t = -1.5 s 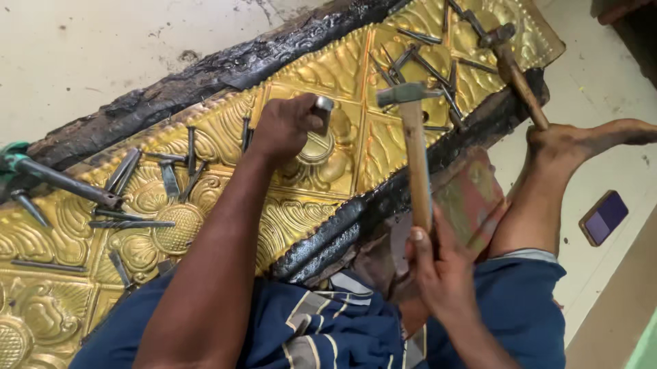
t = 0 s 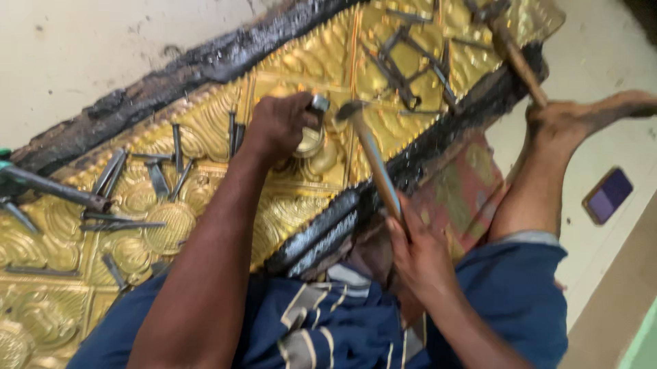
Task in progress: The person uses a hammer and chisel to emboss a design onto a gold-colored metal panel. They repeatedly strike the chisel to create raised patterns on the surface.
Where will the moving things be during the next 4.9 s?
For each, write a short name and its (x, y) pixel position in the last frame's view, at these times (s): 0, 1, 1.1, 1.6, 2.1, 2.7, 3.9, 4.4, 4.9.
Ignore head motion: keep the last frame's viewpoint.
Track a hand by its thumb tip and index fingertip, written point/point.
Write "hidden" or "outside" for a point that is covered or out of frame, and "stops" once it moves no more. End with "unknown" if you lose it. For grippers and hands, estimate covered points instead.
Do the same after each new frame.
wooden-handled hammer with blue stripe: (376, 164) (436, 154) (483, 127) (383, 175) (387, 161) (444, 110) (440, 107) (529, 78) (355, 137)
flat steel chisel: (316, 113) (318, 117) (321, 113) (323, 123) (321, 113) (299, 106) (294, 99) (300, 104) (299, 106)
left hand: (313, 112)/(311, 110) (317, 114)/(314, 107) (317, 116)/(314, 110) (318, 116)/(316, 113) (317, 112)/(315, 114) (296, 109)/(296, 98) (295, 105)/(296, 92) stops
right hand: (391, 221)/(399, 191) (437, 223)/(443, 203) (471, 217)/(469, 210) (405, 231)/(411, 208) (403, 224)/(409, 199) (455, 200)/(474, 150) (439, 190)/(448, 159) (521, 179)/(524, 147) (415, 203)/(419, 181)

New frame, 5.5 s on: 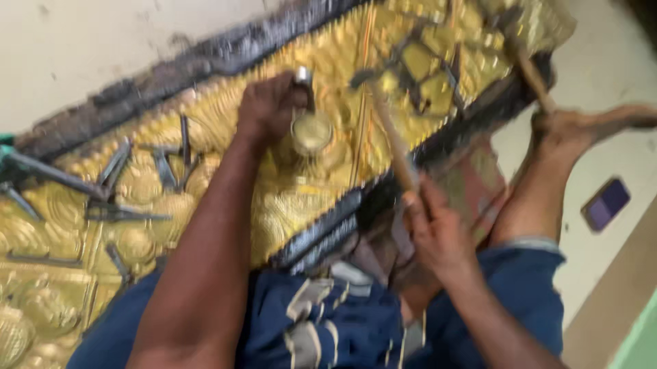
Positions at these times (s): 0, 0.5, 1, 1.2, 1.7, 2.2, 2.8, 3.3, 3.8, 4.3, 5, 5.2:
wooden-handled hammer with blue stripe: (393, 138) (415, 140) (438, 142) (512, 117) (389, 147) (423, 146) (463, 144) (384, 166) (467, 164) (582, 161) (480, 99) (492, 105)
flat steel chisel: (305, 90) (307, 101) (309, 103) (311, 106) (313, 99) (318, 110) (323, 112) (321, 102) (328, 116) (329, 115) (304, 99) (302, 103)
left hand: (300, 101)/(297, 93) (302, 102)/(303, 93) (308, 100)/(307, 97) (304, 104)/(308, 100) (302, 110)/(311, 108) (310, 104)/(315, 104) (318, 108)/(319, 106) (316, 107)/(319, 109) (322, 114)/(319, 111) (322, 110)/(324, 114) (299, 104)/(299, 92) (298, 106)/(299, 96)
right hand: (405, 196)/(414, 171) (634, 217)/(596, 217) (429, 220)/(441, 191) (491, 210)/(496, 188) (399, 220)/(406, 191) (453, 213)/(460, 196) (467, 232)/(480, 205) (401, 234)/(410, 207) (457, 215)/(464, 198) (493, 237)/(495, 225) (479, 199)/(487, 176) (606, 209)/(583, 209)

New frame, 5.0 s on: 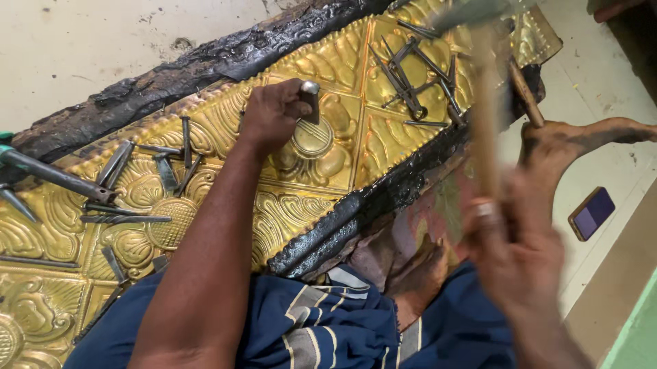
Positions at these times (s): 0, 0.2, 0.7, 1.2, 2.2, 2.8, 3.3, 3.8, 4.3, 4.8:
wooden-handled hammer with blue stripe: (486, 108) (497, 115) (534, 137) (587, 169) (427, 127) (438, 123) (581, 71) (440, 93) (431, 103) hidden
flat steel chisel: (310, 101) (309, 106) (311, 104) (314, 102) (333, 114) (310, 91) (310, 96) (309, 96) (305, 90) (314, 101)
left hand: (306, 106)/(306, 94) (304, 108)/(305, 98) (311, 107)/(309, 100) (311, 105)/(314, 105) (324, 116)/(322, 111) (306, 95)/(307, 77) (305, 97)/(309, 90) (307, 102)/(307, 91) (307, 99)/(307, 87) (307, 103)/(308, 98)
right hand: (482, 205)/(490, 183) (606, 218)/(584, 217) (511, 182)/(517, 155) (473, 220)/(493, 179) (434, 207)/(431, 196) (435, 194)/(451, 157) (523, 181)/(549, 140) (441, 171)/(443, 153) (429, 189)/(440, 156) (569, 213)/(591, 181)

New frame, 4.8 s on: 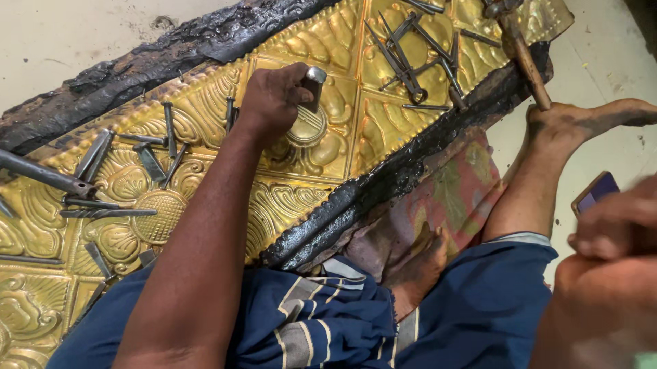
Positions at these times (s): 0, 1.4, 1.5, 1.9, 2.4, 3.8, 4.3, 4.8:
wooden-handled hammer with blue stripe: hidden (530, 100) (499, 108) (410, 128) hidden (570, 172) (419, 162) (490, 138)
flat steel chisel: (313, 89) (319, 91) (320, 90) (314, 76) (319, 97) (328, 105) (312, 86) (307, 86)
left hand: (306, 92)/(307, 86) (315, 88)/(318, 90) (314, 88)/(318, 88) (302, 87)/(312, 85) (314, 95)/(316, 91) (321, 93)/(322, 95) (310, 79)/(311, 73) (301, 88)/(304, 79)
right hand: (583, 215)/(608, 181) (516, 192)/(508, 189) (623, 210)/(606, 214) (415, 210)/(427, 180) (582, 226)/(568, 209) (548, 241)/(546, 228) (414, 225)/(421, 197) (599, 212)/(629, 164)

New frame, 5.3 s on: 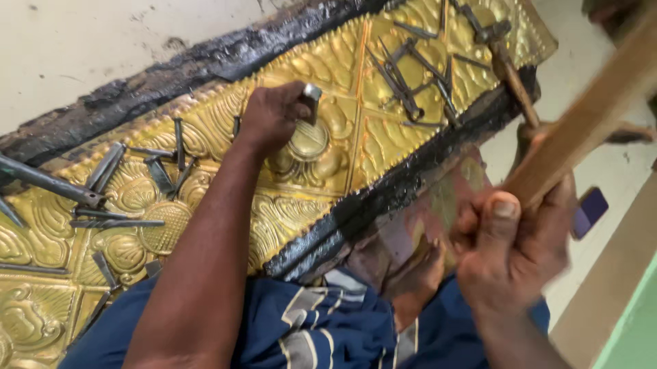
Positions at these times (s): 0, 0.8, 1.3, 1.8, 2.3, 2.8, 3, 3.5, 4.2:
wooden-handled hammer with blue stripe: (595, 108) (535, 94) (441, 95) (406, 113) (421, 125) (436, 137) (542, 131) (411, 154) (376, 153)
flat steel chisel: (309, 104) (306, 97) (311, 92) (307, 80) (313, 100) (315, 94) (317, 103) (312, 94) (319, 104)
left hand: (307, 98)/(307, 90) (302, 98)/(304, 88) (302, 98)/(305, 93) (299, 86)/(306, 90) (305, 98)/(306, 97) (312, 94)/(312, 98) (311, 100)/(316, 93) (307, 98)/(313, 99) (315, 104)/(319, 102)
right hand: (473, 206)/(491, 175) (507, 199)/(522, 164) (450, 199)/(457, 180) (412, 211)/(419, 181) (523, 211)/(545, 173) (428, 223)/(438, 193) (502, 222)/(521, 183) (412, 232)/(422, 204) (391, 210)/(401, 185)

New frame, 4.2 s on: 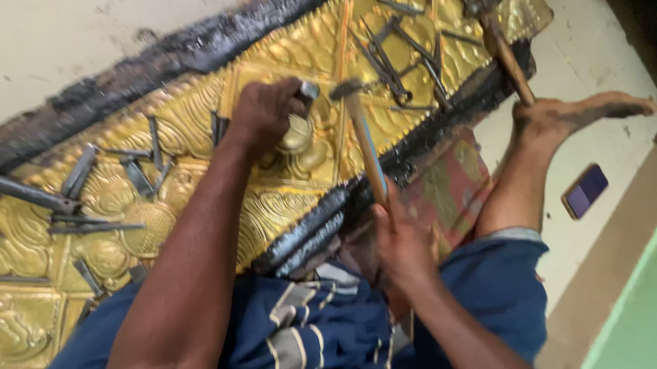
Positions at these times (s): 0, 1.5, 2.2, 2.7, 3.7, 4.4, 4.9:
wooden-handled hammer with blue stripe: (366, 149) hidden (488, 79) (372, 123) (427, 135) (441, 121) (387, 144)
flat steel chisel: (305, 100) (294, 93) (296, 87) (298, 88) (305, 96) (307, 93) (306, 102)
left hand: (301, 100)/(305, 98) (288, 98)/(288, 88) (289, 91)/(292, 78) (293, 94)/(295, 82) (300, 97)/(301, 92) (300, 91)/(303, 90) (302, 93)/(306, 89)
right hand: (383, 206)/(393, 180) (530, 194)/(552, 183) (484, 182)/(497, 142) (398, 190)/(403, 163) (439, 219)/(453, 182) (446, 219)/(444, 197) (406, 201)/(421, 175)

